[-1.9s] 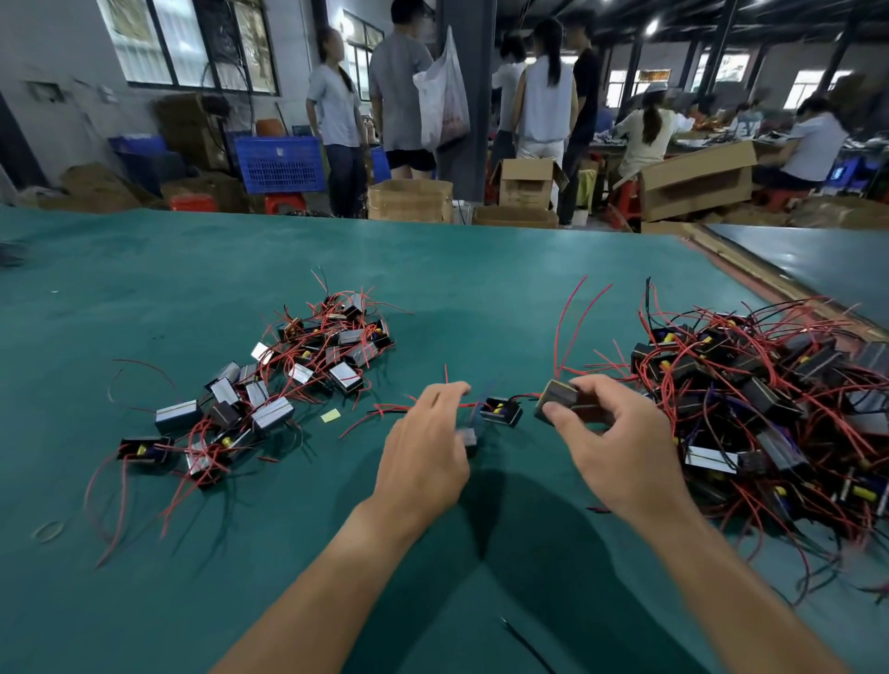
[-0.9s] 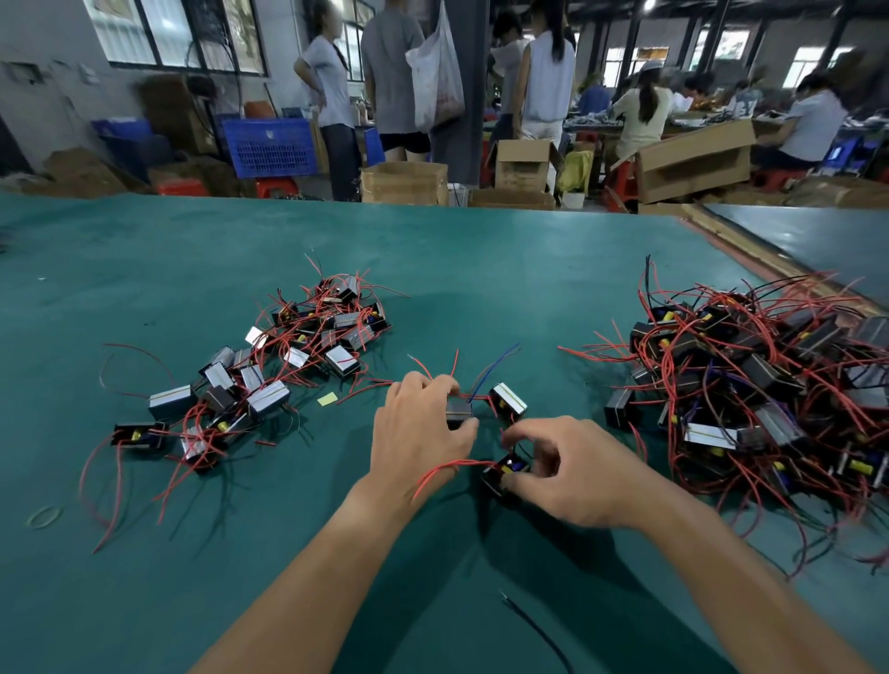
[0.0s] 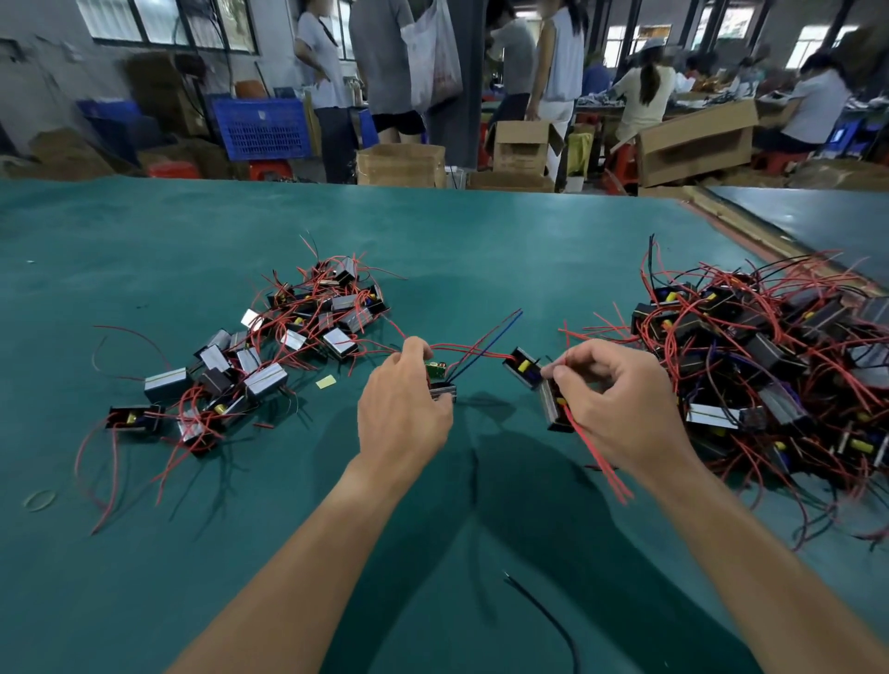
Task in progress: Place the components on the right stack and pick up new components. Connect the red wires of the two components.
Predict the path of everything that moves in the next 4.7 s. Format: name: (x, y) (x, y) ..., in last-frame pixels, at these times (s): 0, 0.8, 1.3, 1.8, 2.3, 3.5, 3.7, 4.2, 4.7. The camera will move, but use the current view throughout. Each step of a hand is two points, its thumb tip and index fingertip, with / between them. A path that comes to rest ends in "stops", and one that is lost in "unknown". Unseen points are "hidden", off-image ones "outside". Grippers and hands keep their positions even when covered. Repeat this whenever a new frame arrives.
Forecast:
black component with long red wires and yellow part: (556, 406) (519, 444) (547, 423) (526, 449) (532, 441) (560, 452) (558, 454) (564, 464) (571, 495)
black component with red wires and yellow part: (524, 367) (505, 389) (494, 404) (494, 404) (494, 404) (480, 410) (480, 417) (469, 408) (483, 438)
gray-black component with blue wires: (440, 391) hidden hidden hidden (457, 422) (384, 379) stops
left hand: (444, 388)/(429, 355) (501, 428)/(509, 406) (459, 396)/(467, 392) (446, 374)/(438, 371) (464, 392)/(457, 375) (510, 425)/(504, 402) (515, 433)/(518, 428) (476, 405)/(484, 407) (474, 396)/(482, 393)
right hand: (558, 369)/(549, 374) (516, 404)/(510, 411) (548, 369)/(547, 386) (528, 412)/(534, 408) (547, 400)/(549, 404) (579, 407)/(551, 422) (568, 402)/(558, 398) (552, 421)/(547, 372) (539, 416)/(539, 403)

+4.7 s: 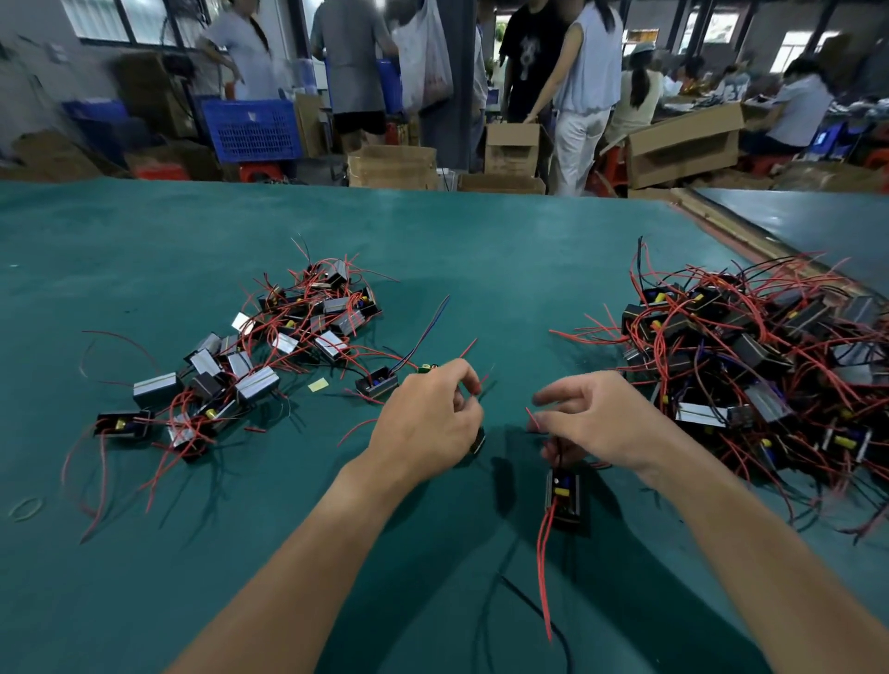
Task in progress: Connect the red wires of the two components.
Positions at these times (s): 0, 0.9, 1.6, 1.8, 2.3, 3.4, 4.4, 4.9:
black component with long red wires and yellow part: (564, 496) (560, 487) (556, 495) (559, 497) (558, 496) (556, 473) (564, 495) (565, 495)
black component with red wires and yellow part: (476, 441) (481, 459) (483, 447) (484, 450) (483, 456) (482, 441) (490, 452) (489, 448)
left hand: (467, 399)/(475, 396) (511, 399)/(504, 412) (508, 395)/(514, 408) (511, 399)/(515, 406) (516, 403)/(519, 388) (494, 384)/(490, 405) (519, 413)/(525, 421) (515, 401)/(518, 412)
right hand: (532, 418)/(532, 405) (530, 407)/(521, 405) (511, 426)/(515, 407) (510, 428)/(509, 408) (517, 427)/(517, 414) (522, 401)/(530, 389) (524, 393)/(521, 399) (526, 394)/(526, 405)

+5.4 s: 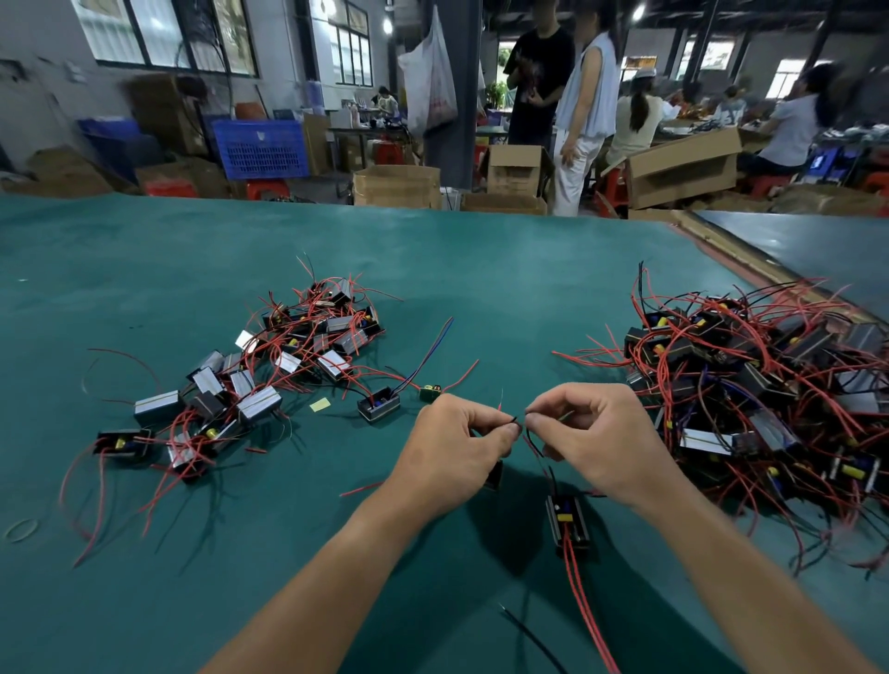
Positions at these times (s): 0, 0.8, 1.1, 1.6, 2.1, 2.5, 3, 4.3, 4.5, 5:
left hand: (516, 423)/(520, 439) (565, 452)/(534, 454) (558, 449)/(517, 459) (552, 450)/(499, 463) (529, 440)/(516, 464) (525, 430)/(528, 445) (521, 431)/(523, 436) (524, 433)/(523, 450) stops
right hand: (524, 418)/(525, 418) (520, 427)/(523, 422) (523, 425)/(525, 417) (518, 430)/(527, 428) (521, 424)/(517, 425) (528, 426)/(516, 421) (528, 429)/(523, 425) (527, 431)/(520, 436) (529, 433)/(526, 445) (527, 428)/(530, 435)

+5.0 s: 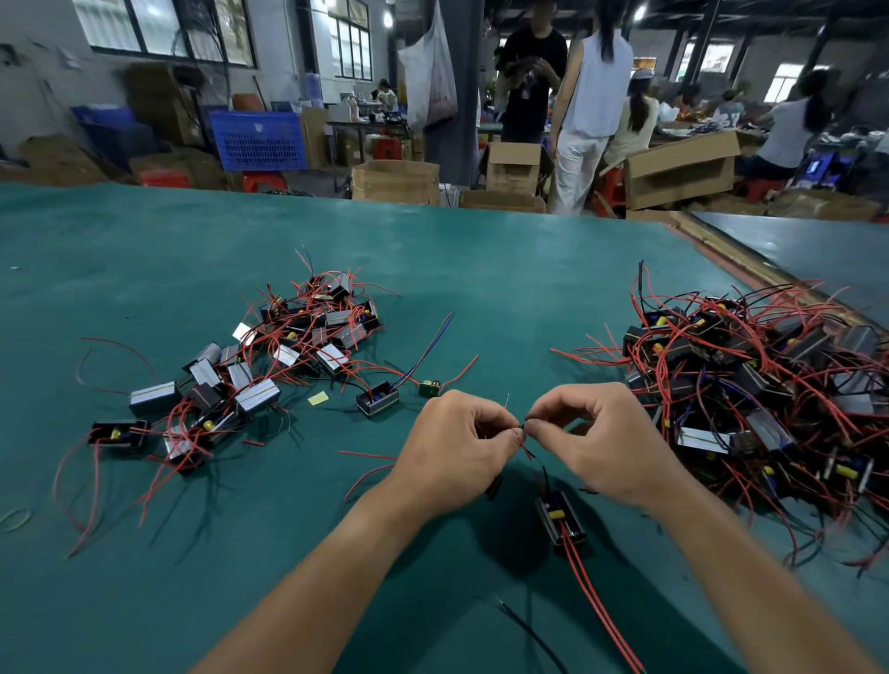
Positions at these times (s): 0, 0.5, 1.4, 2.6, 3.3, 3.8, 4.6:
black component with long red wires and yellow part: (558, 518) (561, 518) (564, 524) (565, 529) (551, 515) (547, 501) (544, 500)
left hand: (520, 428)/(518, 447) (523, 432)/(523, 450) (521, 438)/(523, 448) (525, 441)/(525, 448) (515, 430)/(511, 423) (500, 418)/(501, 370) (526, 420)/(533, 404)
right hand: (526, 425)/(529, 432) (516, 436)/(532, 441) (528, 422)/(535, 441) (529, 444)/(538, 459) (512, 453)/(524, 464) (525, 441)/(531, 445) (526, 447)/(531, 456)

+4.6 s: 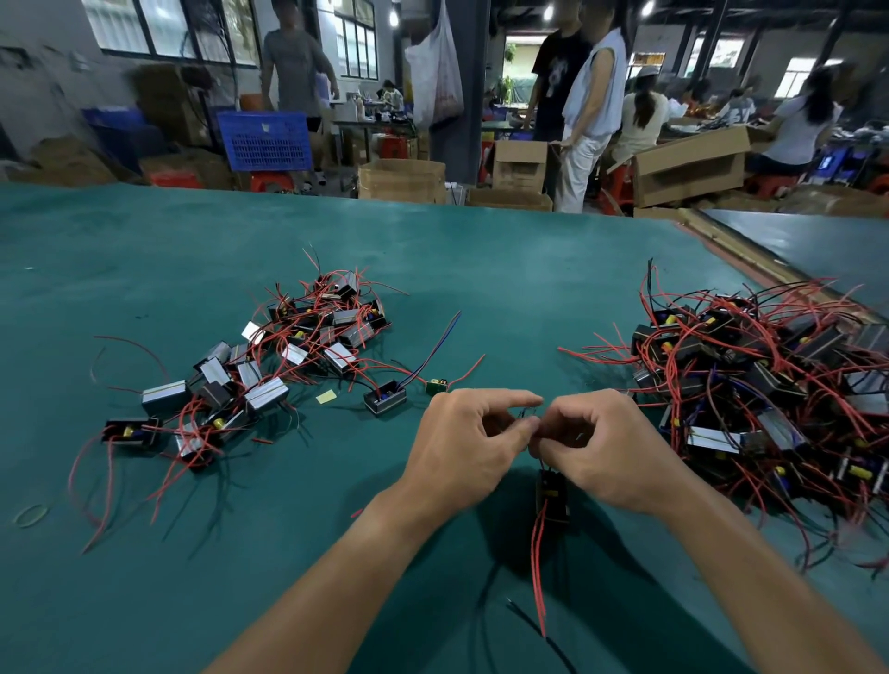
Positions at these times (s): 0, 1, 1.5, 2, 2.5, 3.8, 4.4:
left hand: (535, 418)/(541, 402) (534, 425)/(533, 415) (529, 421)/(518, 419) (525, 421)/(531, 425) (519, 410)/(534, 431) (534, 434)/(537, 441) (523, 427)/(524, 447)
right hand: (534, 445)/(539, 454) (531, 444)/(537, 452) (529, 440)/(537, 448) (532, 428)/(530, 415) (532, 422)/(536, 429) (530, 418)/(539, 435) (532, 420)/(525, 416)

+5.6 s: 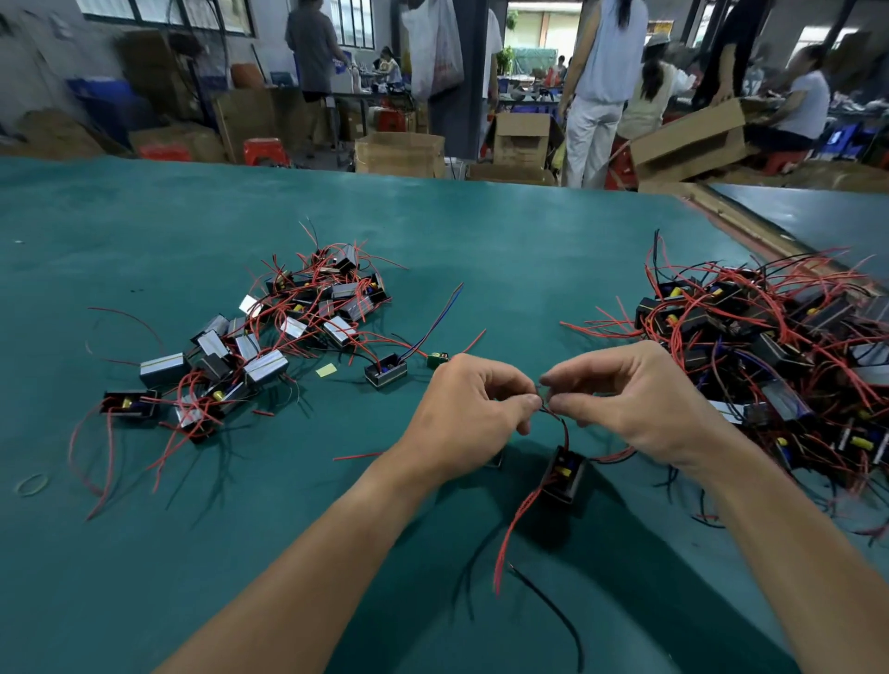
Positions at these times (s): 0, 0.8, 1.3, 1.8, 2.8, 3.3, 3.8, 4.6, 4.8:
left hand: (533, 396)/(536, 411) (541, 403)/(543, 412) (539, 408)/(544, 416) (538, 407)/(539, 412) (536, 394)/(537, 404) (545, 391)/(534, 407) (540, 396)/(536, 412) (551, 416)/(541, 435) (544, 412)/(540, 418)
right hand: (545, 405)/(540, 384) (543, 404)/(547, 408) (543, 402)/(558, 420) (543, 417)/(550, 420) (537, 402)/(547, 417) (540, 402)/(554, 420) (544, 406)/(554, 419) (542, 412)/(548, 424) (543, 403)/(554, 419)

